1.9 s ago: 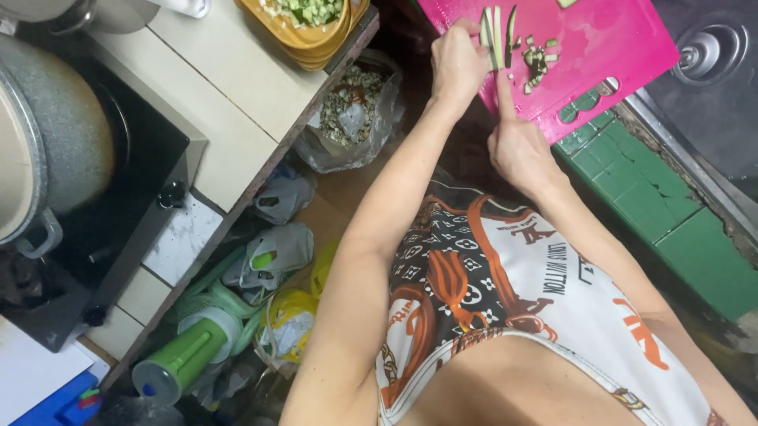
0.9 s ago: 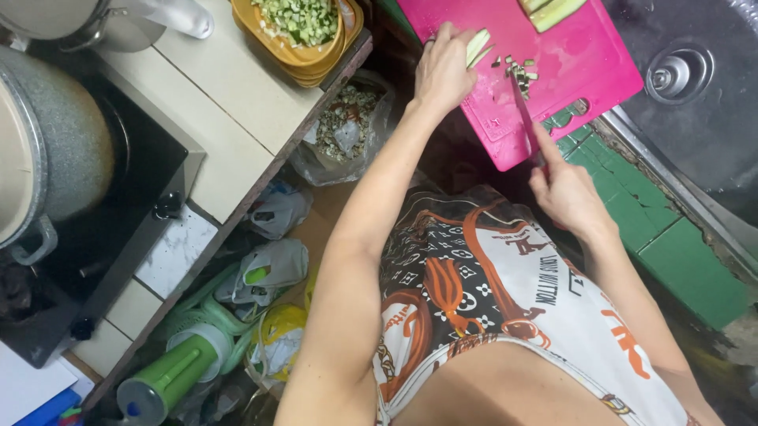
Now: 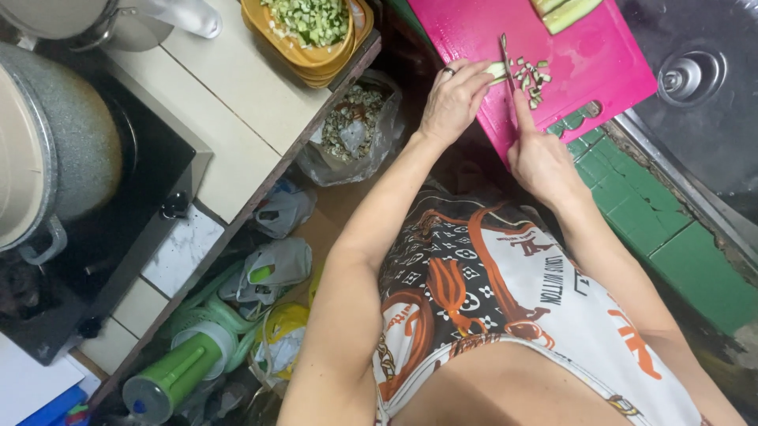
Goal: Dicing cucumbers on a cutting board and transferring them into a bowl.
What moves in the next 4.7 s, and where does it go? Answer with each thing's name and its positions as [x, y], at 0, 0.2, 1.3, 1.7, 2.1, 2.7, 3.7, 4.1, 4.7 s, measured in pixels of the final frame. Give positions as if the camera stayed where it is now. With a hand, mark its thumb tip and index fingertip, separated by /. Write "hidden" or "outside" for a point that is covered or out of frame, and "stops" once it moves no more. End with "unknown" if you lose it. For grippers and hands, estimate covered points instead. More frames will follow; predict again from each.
red-handled kitchen knife: [509, 73] [513, 102] [502, 87] [504, 104] [494, 82] [490, 86] [508, 111] [510, 121] [509, 108]
left hand: [490, 86]/[493, 73] [490, 85]/[493, 73] [487, 83]/[489, 78] [488, 84]/[488, 79] [487, 84]/[487, 80] [487, 88]/[485, 83] [498, 100]/[494, 89] stops
right hand: [520, 148]/[520, 90] [521, 168]/[524, 110] [511, 155]/[510, 99] [512, 173]/[516, 117] [501, 157]/[507, 97] [495, 159]/[501, 100] [515, 177]/[519, 120] [516, 179]/[521, 125] [514, 176]/[519, 117]

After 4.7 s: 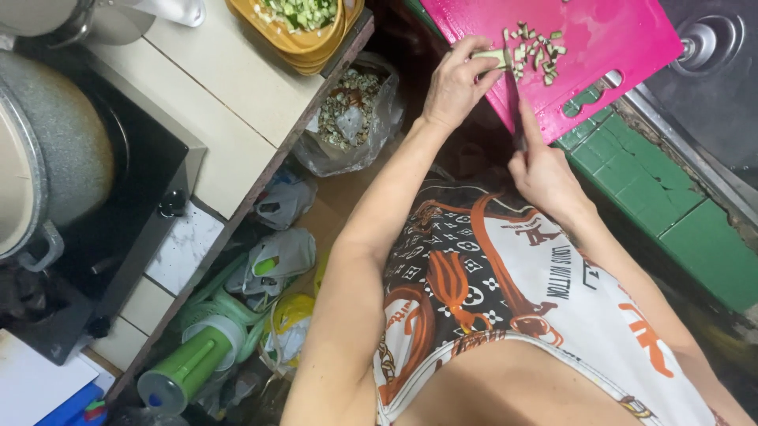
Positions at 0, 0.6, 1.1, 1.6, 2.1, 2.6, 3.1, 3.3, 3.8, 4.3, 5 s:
red-handled kitchen knife: [513, 85] [503, 69] [526, 99] [516, 73] [512, 83] [512, 84] [507, 97] [506, 88] [507, 93] [499, 79] [501, 77]
bunch of cucumber strips: [494, 58] [492, 58] [510, 55] [504, 58] [500, 58] [499, 57] [494, 60] [494, 60] [497, 62] [493, 65] [490, 54]

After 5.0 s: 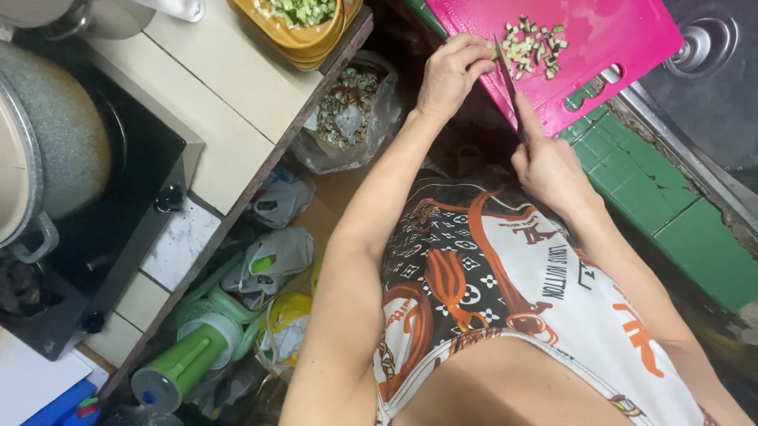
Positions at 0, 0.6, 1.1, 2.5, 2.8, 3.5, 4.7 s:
red-handled kitchen knife: [506, 77] [509, 80] [511, 75] [578, 105] [606, 108] [598, 105] [546, 78]
yellow oval bowl of diced cucumber: [293, 12] [293, 12] [293, 12] [293, 12] [293, 12] [310, 38] [447, 127]
pile of diced cucumber: [533, 47] [533, 47] [533, 47] [533, 47] [533, 47] [533, 47] [522, 66]
left hand: [495, 63]/[492, 55] [500, 62]/[497, 58] [500, 62]/[496, 56] [454, 51]/[458, 35] [331, 59]/[312, 77] [336, 91]/[319, 77] [476, 168]/[436, 155]
right hand: [524, 151]/[519, 91] [522, 152]/[520, 91] [529, 150]/[524, 91] [575, 153]/[587, 96] [602, 150]/[610, 97] [598, 149]/[602, 95] [559, 134]/[554, 77]

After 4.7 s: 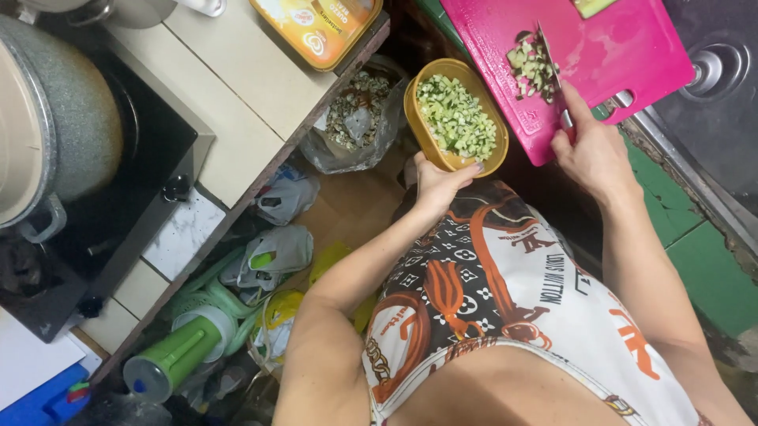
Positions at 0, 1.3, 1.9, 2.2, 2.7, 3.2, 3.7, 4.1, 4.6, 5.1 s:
red-handled kitchen knife: [554, 80] [507, 83] [522, 135] [486, 140] [442, 139] [469, 94] [466, 107] [518, 133] [560, 129] [581, 166]
yellow oval bowl of diced cucumber: [456, 117] [455, 116] [457, 115] [450, 116] [412, 114] [364, 53] [425, 41] [356, 42] outside outside
left hand: [481, 166]/[442, 152] [482, 161]/[441, 149] [481, 166]/[442, 150] [475, 164]/[438, 150] [418, 163]/[398, 146] [375, 123]/[355, 89] [409, 120]/[393, 74] [358, 109]/[353, 76] [305, 25]/[302, 34] outside
right hand: [565, 136]/[563, 79] [530, 140]/[519, 91] [543, 194]/[536, 143] [520, 193]/[504, 154] [495, 172]/[472, 148] [522, 145]/[502, 104] [494, 118]/[490, 127] [539, 135]/[539, 149] [578, 139]/[576, 146] [582, 186]/[574, 182]

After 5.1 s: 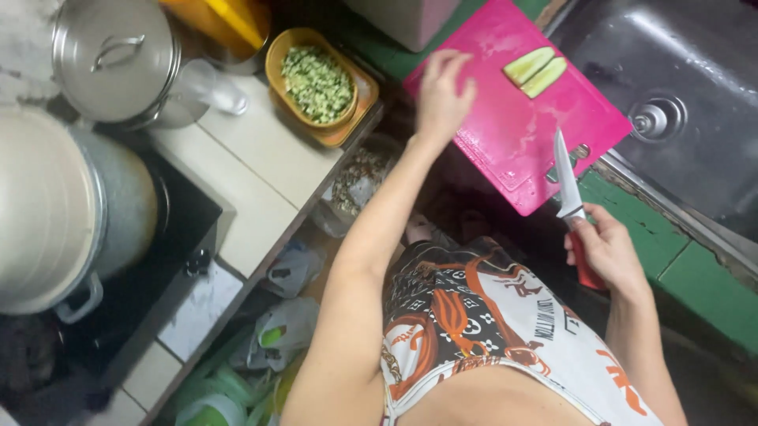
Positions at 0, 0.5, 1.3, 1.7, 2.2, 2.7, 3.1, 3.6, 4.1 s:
red-handled kitchen knife: [571, 201] [586, 225] [588, 141] [597, 142] [507, 127] [492, 117] [498, 131] [487, 118] [490, 122]
cucumber half: [528, 65] [549, 68] [513, 99] [481, 83] [483, 115] stops
cucumber half: [544, 77] [553, 75] [525, 99] stops
left hand: [468, 80]/[472, 55] [534, 86]/[550, 61] [511, 116]/[513, 88] [494, 94]/[473, 67] [486, 127]/[469, 99] [484, 123]/[464, 97] [480, 121]/[465, 97] stops
right hand: [575, 218]/[568, 216] [586, 239]/[577, 238] [567, 177]/[597, 152] [573, 173]/[603, 152] [518, 178]/[520, 140] [517, 169]/[502, 124] [517, 183]/[514, 146] [501, 163]/[498, 121] [508, 179]/[505, 136]

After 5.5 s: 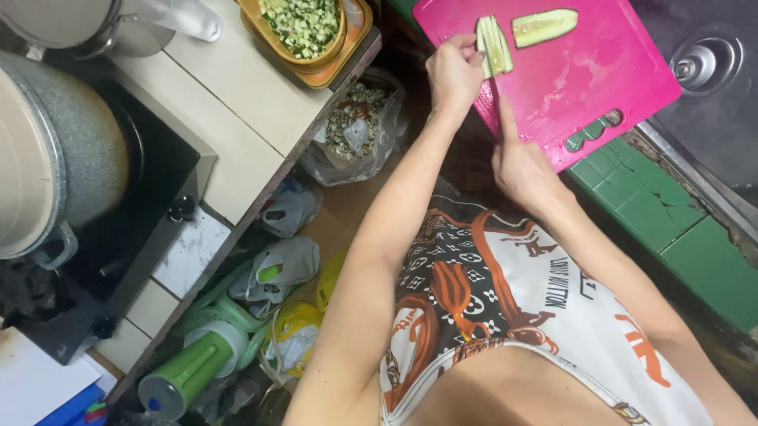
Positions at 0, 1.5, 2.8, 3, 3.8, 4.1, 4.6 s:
red-handled kitchen knife: [493, 73] [539, 90] [526, 84] [529, 97] [527, 108] [519, 86] [519, 97]
cucumber half: [493, 46] [512, 81] [504, 77] stops
left hand: [479, 56]/[475, 39] [505, 93]/[514, 66] [502, 90]/[510, 63] [503, 88]/[510, 63] [504, 87]/[510, 62] [505, 88]/[498, 76] [504, 86]/[494, 77]
right hand: [500, 148]/[505, 90] [548, 160]/[551, 105] [532, 155]/[538, 101] [534, 164]/[538, 112] [533, 173]/[539, 121] [526, 149]/[530, 99] [526, 160]/[531, 107]

